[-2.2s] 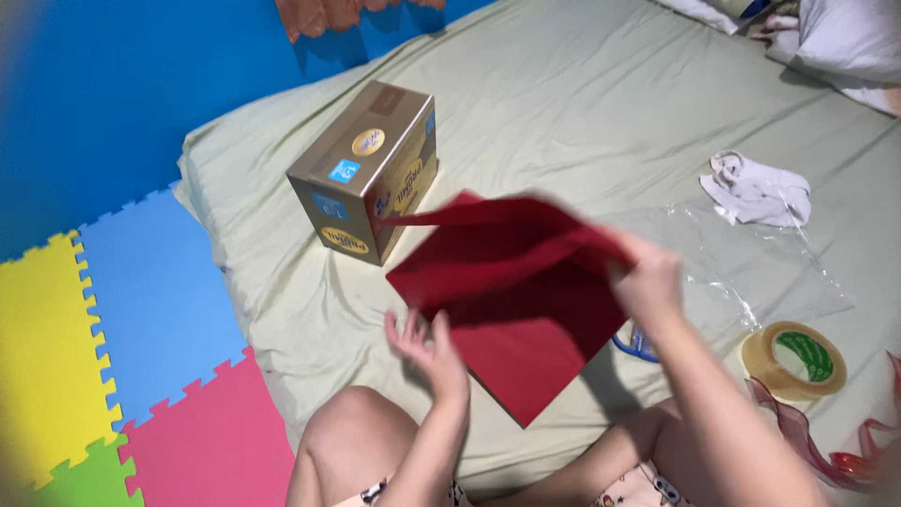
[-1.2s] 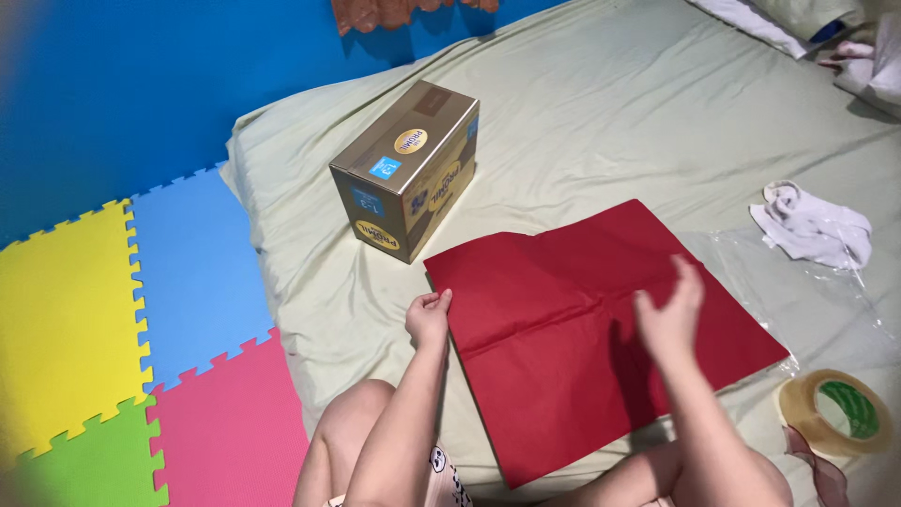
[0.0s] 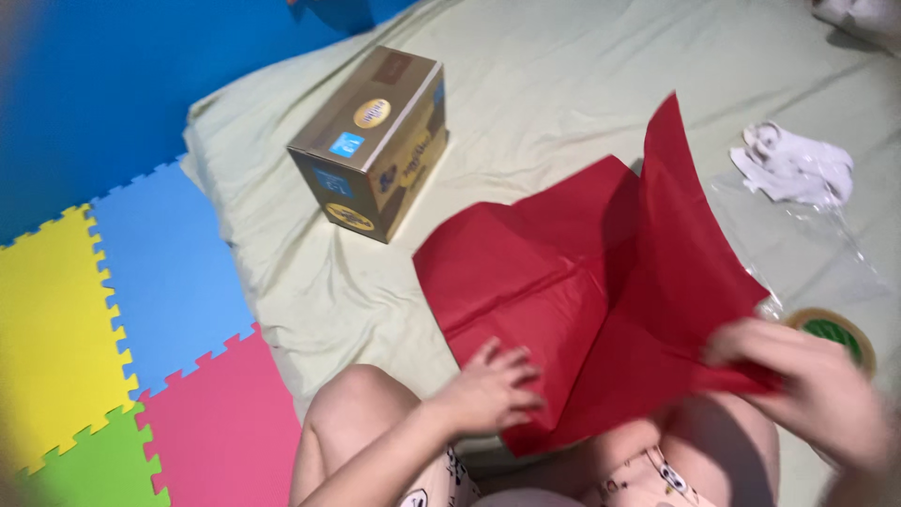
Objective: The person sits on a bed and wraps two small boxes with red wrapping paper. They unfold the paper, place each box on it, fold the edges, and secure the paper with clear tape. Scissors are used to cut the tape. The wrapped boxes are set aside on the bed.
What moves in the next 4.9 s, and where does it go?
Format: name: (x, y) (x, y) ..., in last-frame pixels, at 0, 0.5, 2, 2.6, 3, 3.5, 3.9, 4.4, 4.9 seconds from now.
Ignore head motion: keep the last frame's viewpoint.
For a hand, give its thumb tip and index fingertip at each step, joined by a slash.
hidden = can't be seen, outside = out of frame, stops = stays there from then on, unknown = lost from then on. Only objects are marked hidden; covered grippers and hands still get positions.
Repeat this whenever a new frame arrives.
red wrapping paper sheet: (662, 310) (689, 330) (679, 217) (683, 174) (692, 175) (696, 163) (694, 184) (674, 189) (614, 211)
red wrapping paper sheet: (514, 275) (518, 279) (320, 132) (291, 117) (326, 85) (363, 147) (351, 151) (327, 146) (327, 146)
left hand: (524, 428)/(539, 401) (563, 433)/(592, 389) (64, 38)/(50, 23) outside (121, 107)/(120, 69) (214, 219)/(165, 214) (400, 227)/(405, 208) (384, 255)/(384, 238) (540, 275)/(527, 248)
right hand: (723, 391)/(718, 361) (777, 442)/(783, 413) (849, 286)/(860, 278) (819, 278)/(828, 265) (802, 294)/(803, 266) (788, 293)/(783, 257) (697, 329)/(698, 299) (657, 339)/(644, 304) (579, 371)/(593, 325)

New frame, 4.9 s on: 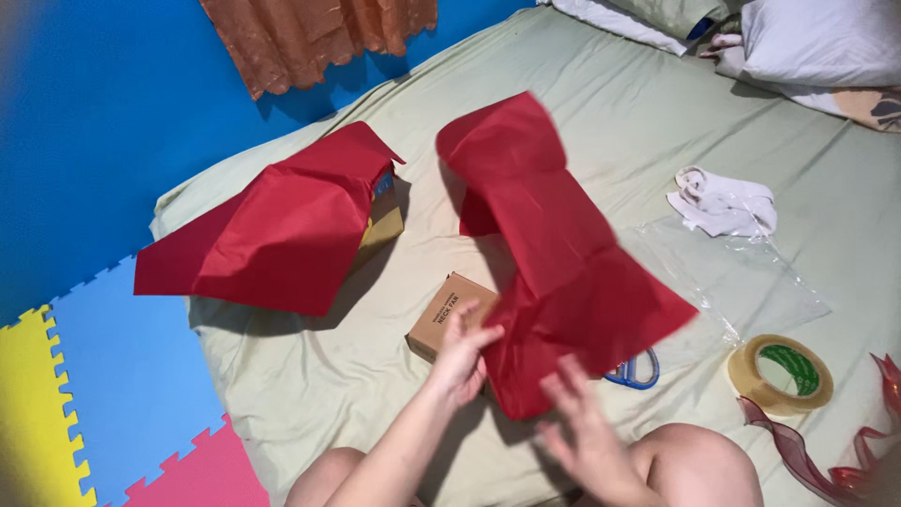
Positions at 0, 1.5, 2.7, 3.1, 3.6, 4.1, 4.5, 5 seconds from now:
red wrapping paper sheet: (556, 261) (627, 205) (457, 264) (424, 321) (444, 282) (449, 284) (497, 284) (496, 281)
brown neck fan box: (448, 321) (713, 336) (499, 321) (519, 324) (474, 339) (474, 339) (474, 339) (534, 341)
left hand: (495, 329)/(482, 302) (492, 255)/(475, 179) (359, 383)/(345, 357) (339, 389)/(318, 367) (337, 385)/(334, 373) (358, 387)/(345, 359) (410, 411)/(405, 409) (416, 284)/(421, 296)
right hand: (543, 424)/(548, 376) (713, 341)/(693, 328) (565, 313)/(552, 314) (579, 313)/(566, 318) (537, 297)/(551, 292) (596, 330)/(606, 324) (651, 288)/(678, 269) (549, 350)/(604, 335)

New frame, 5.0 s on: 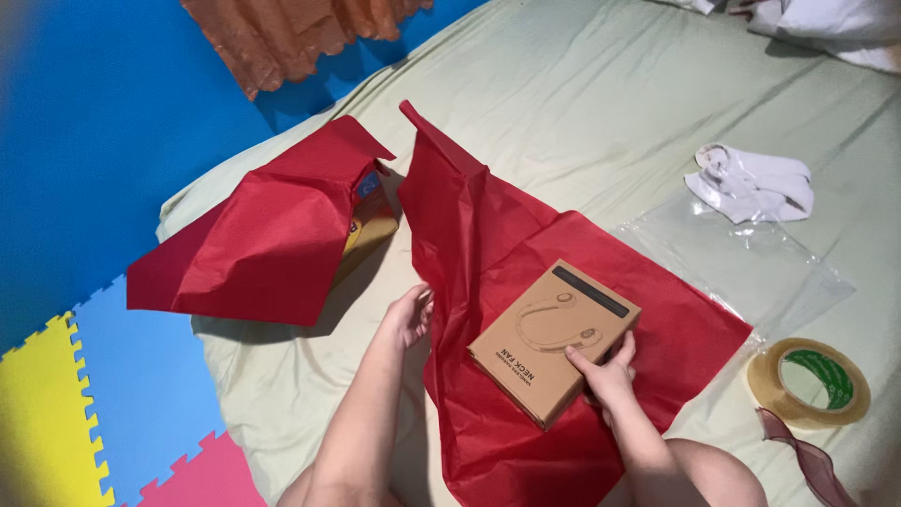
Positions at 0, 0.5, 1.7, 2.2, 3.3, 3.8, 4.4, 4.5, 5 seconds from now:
red wrapping paper sheet: (514, 275) (501, 285) (473, 275) (487, 269) (511, 287) (507, 283) (456, 265) stops
brown neck fan box: (553, 341) (559, 336) (502, 347) (482, 351) (500, 339) stops
left hand: (428, 280)/(435, 292) (436, 259)/(438, 262) (339, 351)/(297, 334) (377, 409)/(366, 393) (492, 354)/(452, 320) (498, 354)/(452, 319) (499, 359)/(454, 322) (500, 360)/(454, 323) (479, 326)/(469, 317)
right hand: (568, 353)/(633, 333) (574, 342)/(636, 326) (536, 371)/(553, 330) (532, 353)/(542, 320) (635, 322)/(679, 306) (643, 330)/(696, 310) (587, 346)/(591, 340) (575, 369)/(584, 366) (523, 425)/(535, 414)

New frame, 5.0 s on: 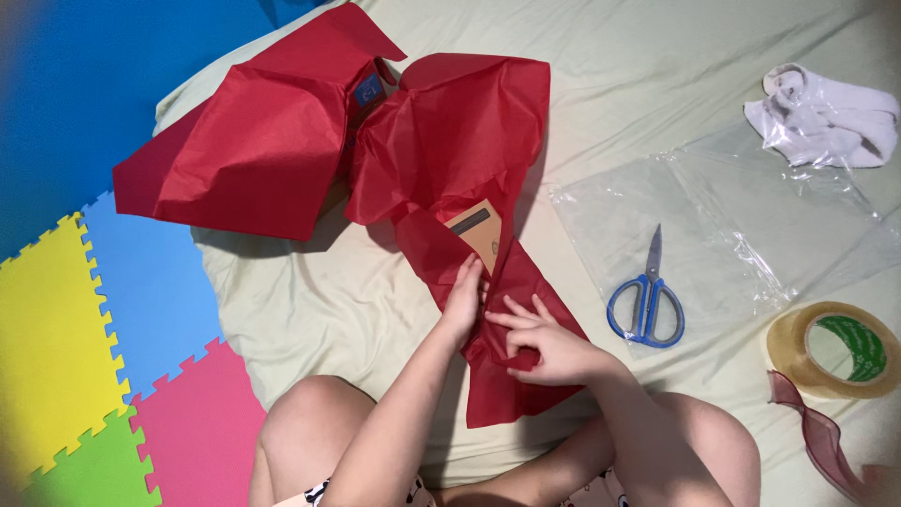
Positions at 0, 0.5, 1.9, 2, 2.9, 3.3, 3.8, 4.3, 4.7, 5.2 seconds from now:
red wrapping paper sheet: (465, 197) (469, 191) (493, 197) (492, 196) (492, 212) (492, 212) (492, 212) (453, 202) (366, 213) (346, 291)
brown neck fan box: (479, 237) (480, 240) (490, 269) (489, 269) (494, 287) (491, 303) (494, 306) (495, 286) (500, 270) (500, 295)
gold Promil box: (366, 96) (366, 96) (366, 96) (366, 96) (363, 112) (357, 122) (286, 110) stops
left hand: (482, 265)/(475, 253) (469, 244)/(463, 226) (494, 395)/(466, 372) (487, 399)/(468, 383) (316, 200)/(323, 207) (357, 222)/(368, 198) (331, 200)/(320, 204) (272, 170)/(273, 171) (113, 258)/(97, 236) (107, 438)/(107, 421)
right hand: (513, 373)/(527, 363) (515, 379)/(527, 366) (555, 315)/(548, 291) (555, 314)/(549, 290) (466, 368)/(493, 296) (488, 375)/(504, 325) (512, 351)/(512, 330) (512, 369)/(502, 313) (538, 344)/(511, 289) (565, 352)/(525, 333)

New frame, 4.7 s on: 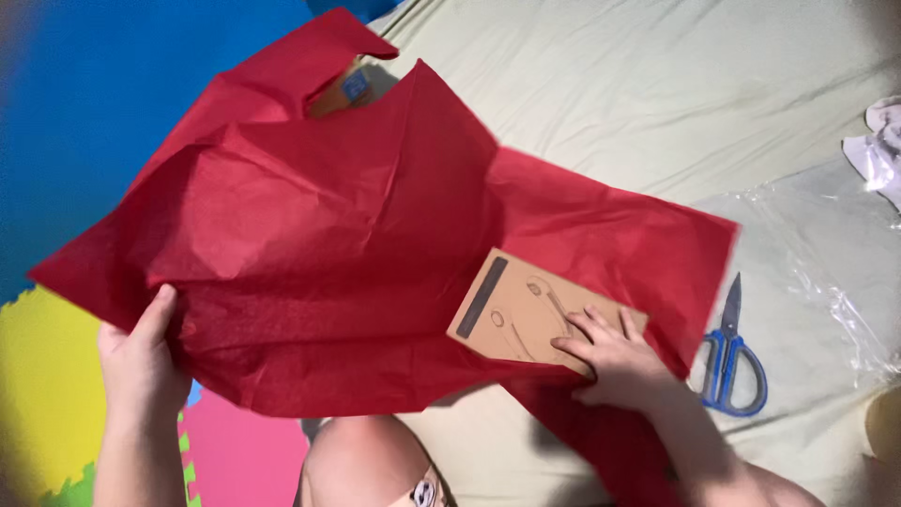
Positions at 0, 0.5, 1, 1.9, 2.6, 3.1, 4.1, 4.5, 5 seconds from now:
red wrapping paper sheet: (408, 261) (382, 328) (372, 362) (414, 298) (416, 318) (394, 314) (403, 327) (409, 339) (418, 335)
brown neck fan box: (542, 317) (541, 344) (514, 354) (520, 321) (549, 341) (496, 297) (492, 304) (461, 325) (451, 329)
left hand: (166, 295)/(155, 272) (146, 460)/(148, 442) (19, 452)/outside (428, 343)/(424, 333) (504, 365)/(501, 338) (465, 330)/(455, 311) (495, 324)/(480, 288) (591, 329)/(564, 279) (572, 306)/(540, 276)
right hand: (581, 402)/(553, 339) (612, 415)/(567, 389) (559, 392)/(552, 370) (646, 390)/(651, 369) (668, 464)/(649, 415) (645, 357)/(636, 354) (633, 317)/(635, 310) (632, 317)/(637, 315) (633, 341)/(621, 326)

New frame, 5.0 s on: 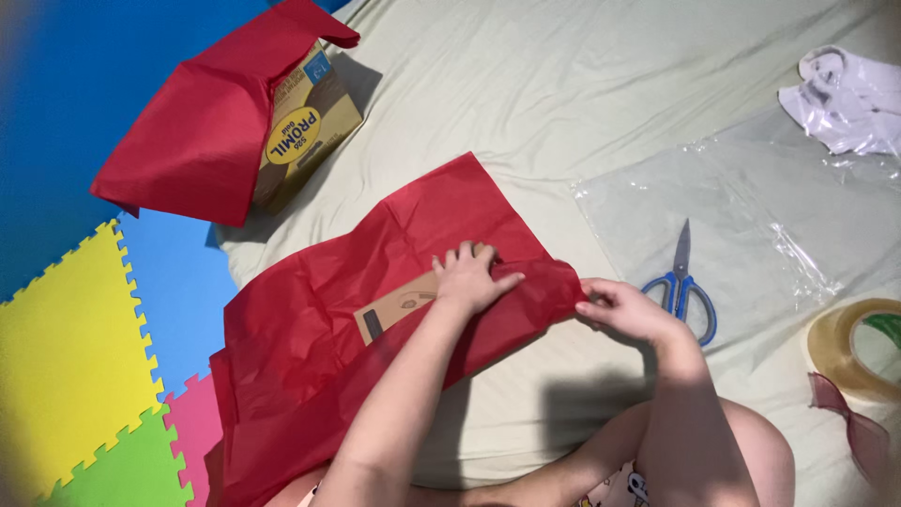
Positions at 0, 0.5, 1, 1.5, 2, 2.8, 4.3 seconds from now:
red wrapping paper sheet: (380, 317) (377, 312) (373, 312) (351, 325) (357, 322) (364, 311) (382, 323)
brown neck fan box: (405, 307) (391, 311) (430, 285) (428, 288) (414, 294) (410, 295) (433, 316)
left hand: (520, 279)/(492, 252) (493, 268)/(476, 247) (421, 347)/(393, 297) (427, 343)/(399, 295) (405, 361)/(382, 332) (373, 332)/(365, 313) (363, 346)/(356, 350)
right hand: (579, 309)/(569, 296) (577, 293)/(576, 296) (579, 288)/(577, 287) (462, 300)/(457, 280) (466, 285)/(468, 269) (455, 269)/(461, 263) (499, 276)/(502, 268)

